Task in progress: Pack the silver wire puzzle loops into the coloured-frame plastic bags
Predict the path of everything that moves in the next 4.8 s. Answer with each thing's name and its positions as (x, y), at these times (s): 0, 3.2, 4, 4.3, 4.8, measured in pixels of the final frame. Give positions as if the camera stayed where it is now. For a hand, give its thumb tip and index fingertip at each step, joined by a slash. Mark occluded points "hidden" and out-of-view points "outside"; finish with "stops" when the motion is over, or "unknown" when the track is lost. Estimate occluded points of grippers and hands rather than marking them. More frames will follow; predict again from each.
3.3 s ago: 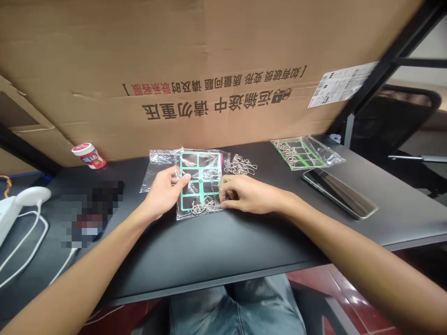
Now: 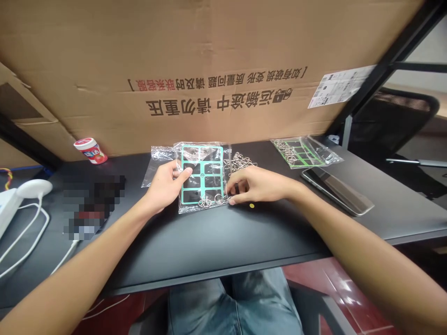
bunch of silver wire loops: (222, 198) (235, 168) hidden hidden hidden
right hand: (231, 204)/(229, 198) (234, 172)/(236, 169) (222, 189)/(218, 185) (216, 204)/(206, 201) (216, 213)/(205, 210)

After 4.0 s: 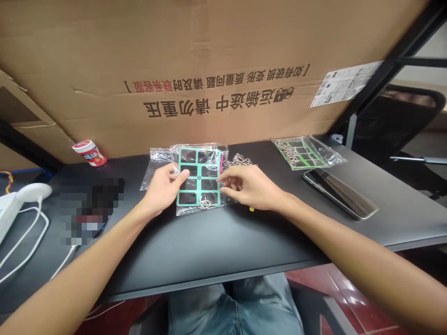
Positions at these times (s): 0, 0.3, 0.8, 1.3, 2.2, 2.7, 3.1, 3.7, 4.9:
clear plastic bag: (202, 185) (203, 187) (206, 188) (205, 186) (203, 184) (201, 182) (200, 181) (199, 180) (199, 175)
teal grid frame card: (203, 182) (204, 184) (207, 185) (204, 184) (201, 182) (199, 180) (199, 180) (198, 179) (198, 173)
bunch of silver wire loops: (205, 202) (210, 209) (211, 212) (215, 209) (229, 190) (234, 174) (235, 171) (235, 169) hidden
right hand: (221, 192)/(217, 188) (215, 207)/(205, 204) (216, 217)/(204, 214) (224, 206)/(225, 206) (229, 190)/(232, 190) (234, 172)/(237, 173) (235, 166)/(241, 166) (239, 164)/(239, 161) (223, 179)/(223, 181)

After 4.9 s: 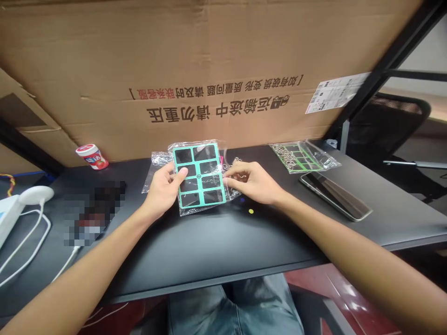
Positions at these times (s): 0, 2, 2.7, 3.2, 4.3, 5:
clear plastic bag: (200, 178) (165, 170) (168, 170) (168, 169) (162, 173) (162, 173)
plastic bag with green grid frame: (304, 156) (304, 156) (304, 156) hidden (203, 177) (207, 181)
left hand: (190, 169)/(190, 167) (150, 165)/(147, 159) (162, 164)/(165, 160) (171, 168)/(174, 164) (199, 178)/(198, 169) (200, 178)/(202, 174)
right hand: (223, 182)/(223, 184) (225, 180)/(222, 178) (241, 165)/(240, 163) unknown

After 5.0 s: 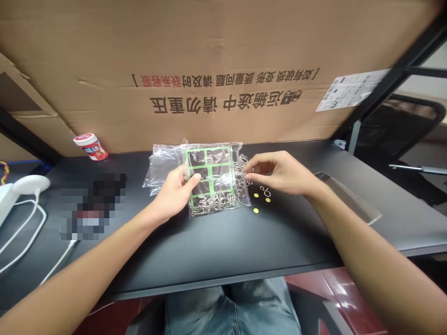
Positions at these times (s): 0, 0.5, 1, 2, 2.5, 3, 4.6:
bunch of silver wire loops: hidden hidden (231, 193) (237, 186) (240, 179) hidden hidden
right hand: (247, 180)/(246, 178) (261, 182)/(259, 179) (236, 194)/(233, 191) (242, 181)/(240, 180) (242, 177)/(241, 175) (224, 202)/(223, 192) (242, 186)/(243, 186)

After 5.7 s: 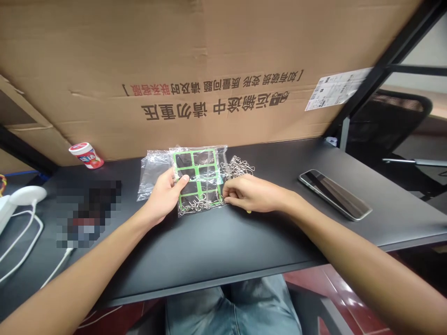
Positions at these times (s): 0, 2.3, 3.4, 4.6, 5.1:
bunch of silver wire loops: hidden (216, 198) (225, 192) (234, 181) hidden
right hand: (230, 201)/(230, 204) (217, 208)/(217, 203) (230, 190)/(229, 189) (236, 176)/(239, 177) (234, 199)/(233, 197)

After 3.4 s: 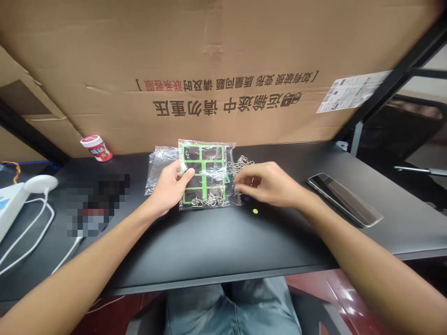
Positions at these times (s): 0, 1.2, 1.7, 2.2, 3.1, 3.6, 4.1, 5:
bunch of silver wire loops: (232, 190) (241, 179) hidden hidden hidden hidden hidden hidden
right hand: (237, 188)/(236, 188) (243, 175)/(247, 176) (240, 198)/(239, 196) (226, 201)/(221, 199) (224, 206)/(221, 208) (243, 183)/(243, 183) (221, 198)/(214, 194) (227, 193)/(229, 194)

